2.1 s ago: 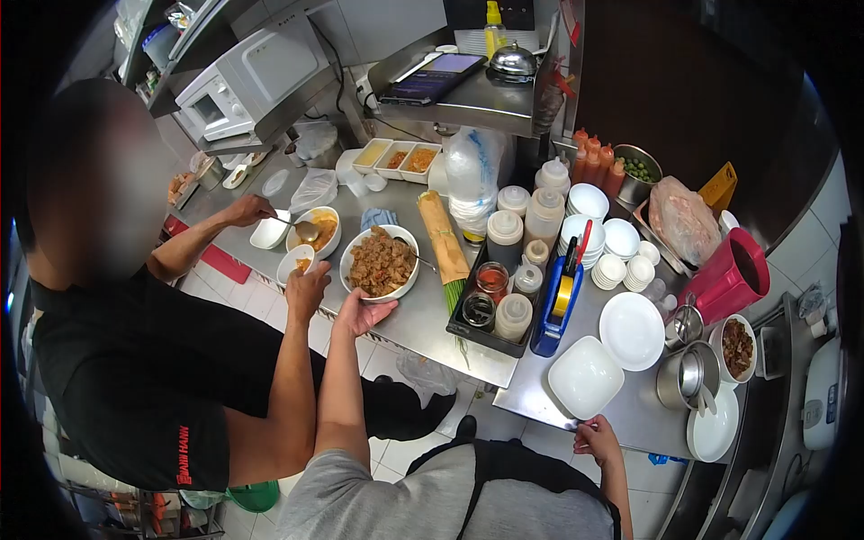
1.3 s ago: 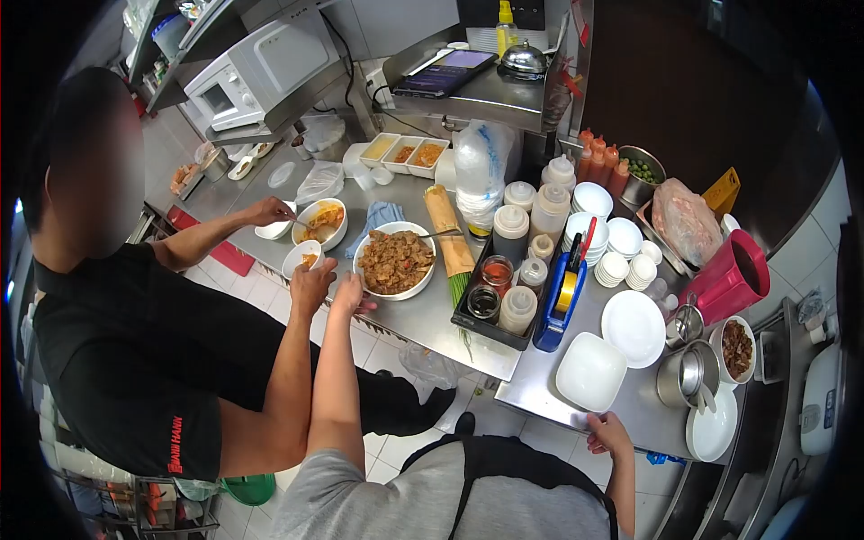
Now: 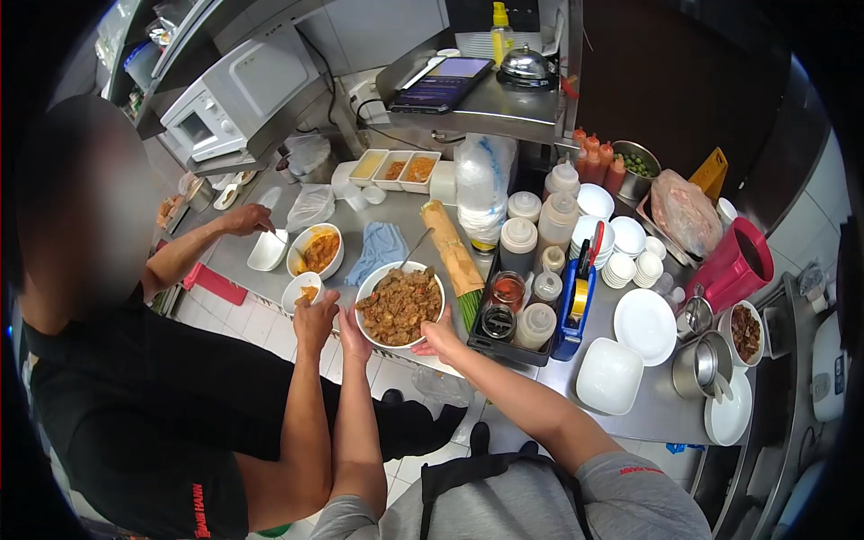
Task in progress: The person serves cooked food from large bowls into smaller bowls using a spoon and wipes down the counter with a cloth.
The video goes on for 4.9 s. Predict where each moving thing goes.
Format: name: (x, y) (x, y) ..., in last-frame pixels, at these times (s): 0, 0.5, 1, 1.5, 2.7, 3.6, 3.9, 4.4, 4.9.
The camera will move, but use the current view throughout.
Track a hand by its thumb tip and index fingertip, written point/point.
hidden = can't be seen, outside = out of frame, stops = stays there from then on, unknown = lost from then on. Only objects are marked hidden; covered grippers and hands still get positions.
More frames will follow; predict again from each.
large round white bowl of meat stew: (401, 305) (391, 293) (600, 396) (664, 433) (662, 397) stops
metal serving spoon: (417, 246) (394, 222) (613, 299) (677, 394) (687, 349) stops
stainless steel pot: (701, 369) (701, 369) (701, 369) (701, 369) (709, 362) (767, 389) (767, 405) (781, 438) hidden
small steel cup with tongs: (694, 316) (694, 316) (694, 316) (694, 316) (694, 316) (683, 284) (746, 297) (807, 434) hidden
white plastic rice paddles: (721, 387) (721, 387) (721, 387) (721, 387) (727, 377) (780, 410) (777, 432) (790, 459) hidden
left hand: (339, 307)/(362, 295) (325, 305)/(339, 288) (518, 422)/(522, 377) (636, 422)/(634, 403) (615, 385)/(613, 371) (665, 276)/(666, 263) (731, 276)/(737, 268) (811, 418)/(815, 415) unknown
right hand: (420, 331)/(446, 303) (422, 315)/(446, 281) (634, 432)/(641, 381) (671, 468)/(686, 441) (716, 390)/(723, 388) (778, 412)/(781, 412) (773, 430)/(778, 429) (788, 454)/(792, 452) unknown

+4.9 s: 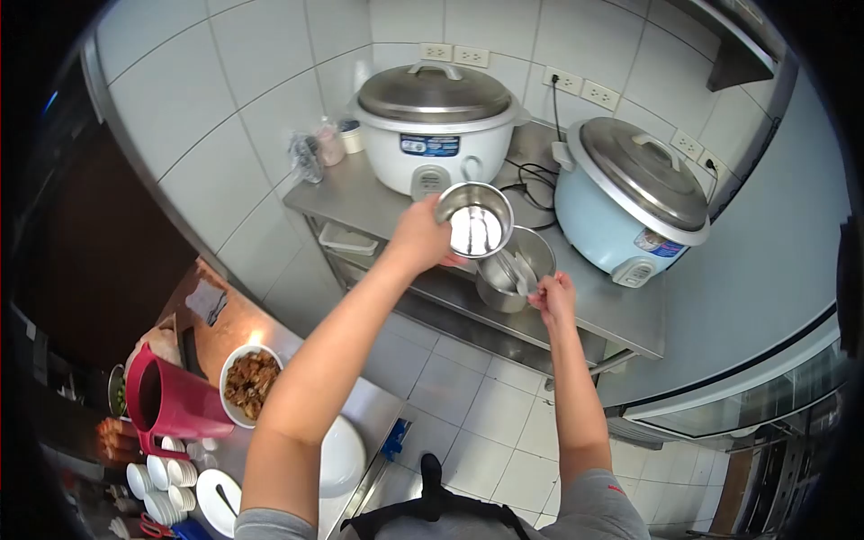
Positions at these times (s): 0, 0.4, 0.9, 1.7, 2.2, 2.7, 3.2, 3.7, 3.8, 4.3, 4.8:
metal serving spoon: (227, 499) (227, 499) (227, 499) (227, 499) (227, 499) (227, 499) (227, 499) (227, 499) (235, 516) (221, 530) (235, 517)
stainless steel pot: (514, 270) (523, 233) (528, 236) (528, 236) (511, 236) (511, 209) (499, 227) stops
small steel cup with tongs: (474, 220) (470, 221) (493, 194) (517, 229) (510, 224) hidden hidden hidden hidden hidden hidden
white plastic rice paddles: (521, 274) (523, 226) (545, 208) (601, 231) (551, 198) (521, 196) (520, 204) (514, 241) stops
left hand: (437, 222)/(442, 197) (450, 222)/(450, 207) (474, 191)/(470, 179) (500, 216)/(500, 203) (507, 242)/(492, 229) (504, 255)/(506, 243) (307, 497)/(310, 465) outside outside outside outside
right hand: (539, 281)/(550, 275) (529, 249)/(546, 219) (580, 196)/(575, 193) (629, 233)/(630, 228) (537, 219)/(546, 208) (541, 172)/(550, 184) (514, 185)/(526, 160) (219, 510)/(212, 509) (221, 509)/(219, 507) (208, 528)/(208, 522) (237, 532)/(237, 523)

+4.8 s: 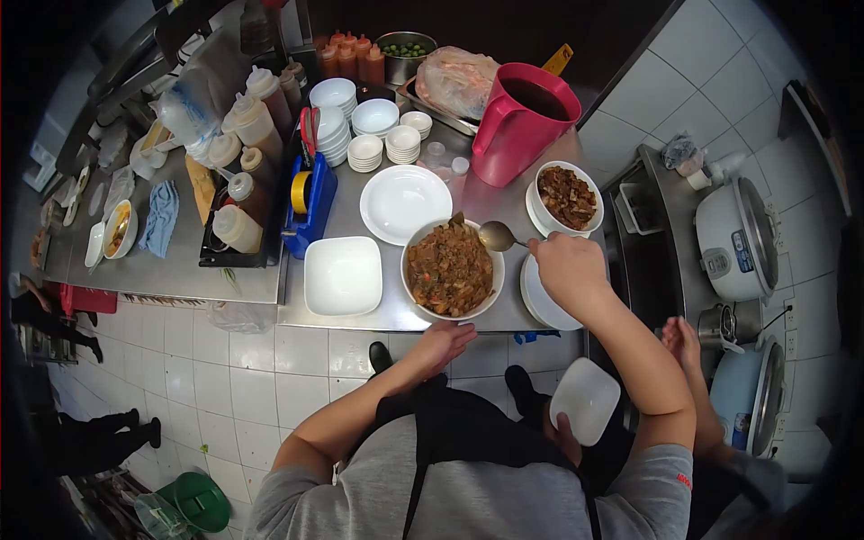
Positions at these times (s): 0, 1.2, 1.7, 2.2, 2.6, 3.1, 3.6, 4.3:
square white bowl: (343, 275) (343, 275) (343, 275) (343, 275) (343, 275) (343, 275) (356, 263) (356, 263)
metal serving spoon: (505, 239) (485, 275) (486, 268) (485, 273) (490, 285) (496, 277) (455, 271) (420, 275)
left hand: (468, 327)/(473, 325) (396, 265)/(401, 249) (411, 225)/(421, 215) (455, 225)/(461, 228) (462, 216)/(474, 219) (295, 296)/(294, 305) (325, 291)/(336, 283) (326, 292)/(336, 279)
right hand: (546, 257)/(538, 251) (504, 291)/(500, 286) (502, 285)/(495, 274) (506, 293)/(497, 282) (512, 309)/(506, 303) (520, 305)/(515, 291) (477, 297)/(470, 286) (395, 297)/(397, 289)

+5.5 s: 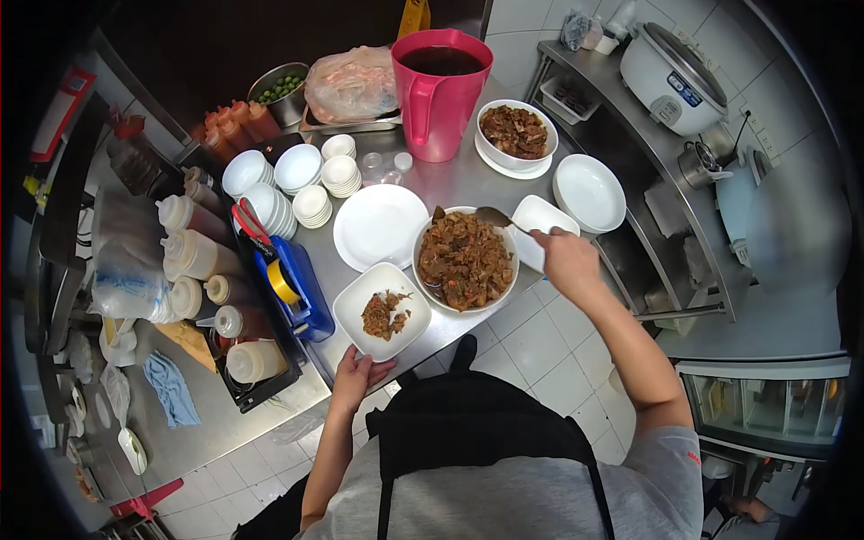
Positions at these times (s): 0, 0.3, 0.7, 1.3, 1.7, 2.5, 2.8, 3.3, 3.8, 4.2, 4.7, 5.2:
square white bowl: (382, 312) (384, 308) (388, 303) (388, 297) (380, 305) (409, 276) (397, 292) (395, 295) (397, 295) (398, 296) (413, 280) (415, 266)
metal serving spoon: (502, 220) (490, 238) (481, 213) (478, 222) (491, 217) (440, 213) (492, 205) (484, 221) (477, 218) (492, 218) (491, 222) (441, 242)
left hand: (368, 355)/(368, 342) (367, 355)/(366, 342) (368, 355)/(366, 342) (375, 355)/(366, 337) (368, 363)/(353, 337) (378, 327)/(368, 291) (368, 346)/(359, 311) (374, 357)/(361, 324) (375, 358)/(363, 325) (375, 357)/(362, 323) (380, 339)/(372, 304) (392, 327)/(381, 290)
right hand: (551, 251)/(536, 236) (536, 258)/(521, 245) (515, 194)/(502, 200) (509, 200)/(492, 211) (533, 201)/(516, 205) (529, 229)/(500, 215) (536, 209)/(529, 204) (518, 211)/(503, 214) (507, 209)/(494, 213) (534, 205)/(517, 208) (545, 213)/(526, 215) (522, 240)/(486, 233)

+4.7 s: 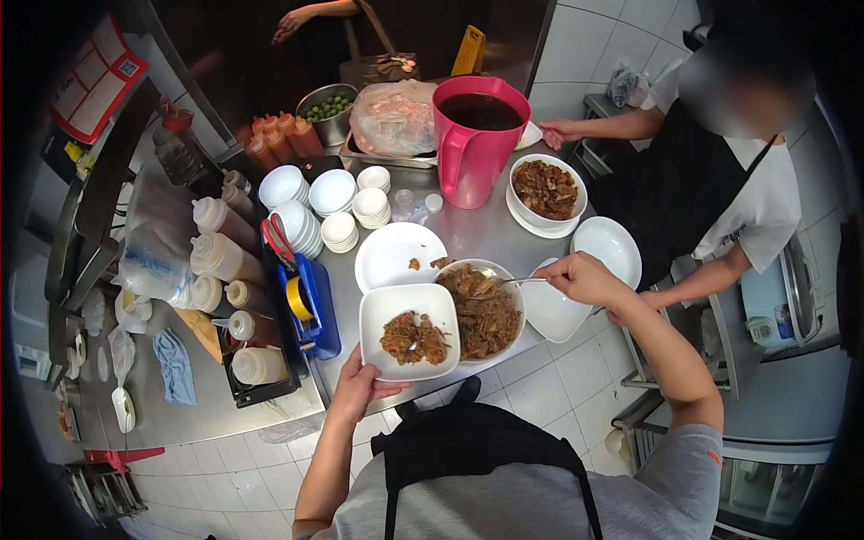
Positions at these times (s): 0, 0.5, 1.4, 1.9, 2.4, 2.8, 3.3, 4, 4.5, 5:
square white bowl: (409, 332) (423, 320) (370, 357) (375, 354) (423, 323) (425, 328) (371, 352) (386, 369) (396, 394) (409, 380)
metal serving spoon: (502, 281) (449, 295) (454, 271) (471, 264) (446, 267) (430, 267) (493, 266) (475, 263) (472, 282) (465, 282)
left hand: (377, 372)/(377, 338) (390, 364)/(388, 327) (353, 404)/(345, 375) (361, 404)/(352, 373) (394, 369)/(387, 331) (389, 369)/(385, 327) (340, 392)/(339, 355) (376, 417)/(362, 388) (401, 440)/(380, 416) (405, 426)/(390, 402)
right hand: (555, 280)/(537, 279) (525, 306)/(492, 295) (469, 244)/(463, 253) (499, 244)/(486, 254) (500, 251)/(484, 248) (505, 258)/(484, 251) (536, 269)/(534, 267) (512, 248)/(506, 248) (508, 278)/(508, 274) (485, 268)/(480, 274)

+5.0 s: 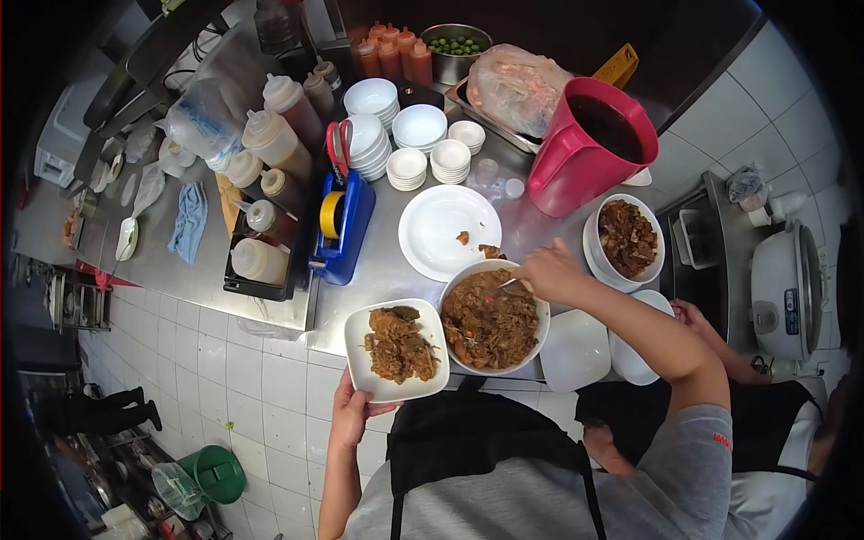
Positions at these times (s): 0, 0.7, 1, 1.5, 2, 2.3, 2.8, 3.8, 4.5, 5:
square white bowl: (397, 350) (404, 322) (416, 313) (433, 310) (377, 327) (369, 332) (384, 330) (441, 307) (386, 312) (411, 307)
metal serving spoon: (504, 285) (530, 284) (523, 271) (448, 283) (507, 288) (509, 278) (527, 279) (467, 288) (506, 282) (538, 284)
left hand: (368, 391)/(367, 360) (370, 370)/(371, 332) (377, 358)/(378, 316) (393, 356)/(391, 310) (355, 374)/(349, 338) (349, 381)/(343, 347) (357, 379)/(353, 343) (405, 355)/(404, 309) (360, 360)/(358, 324) (378, 357)/(378, 319)
right hand: (531, 282)/(522, 285) (571, 284)/(555, 281) (580, 272)/(564, 265) (532, 291)/(507, 277) (558, 286)/(550, 281) (528, 283)/(531, 282) (558, 280)/(546, 278) (547, 293)/(527, 280) (538, 282)/(537, 280) (566, 289)/(553, 285)

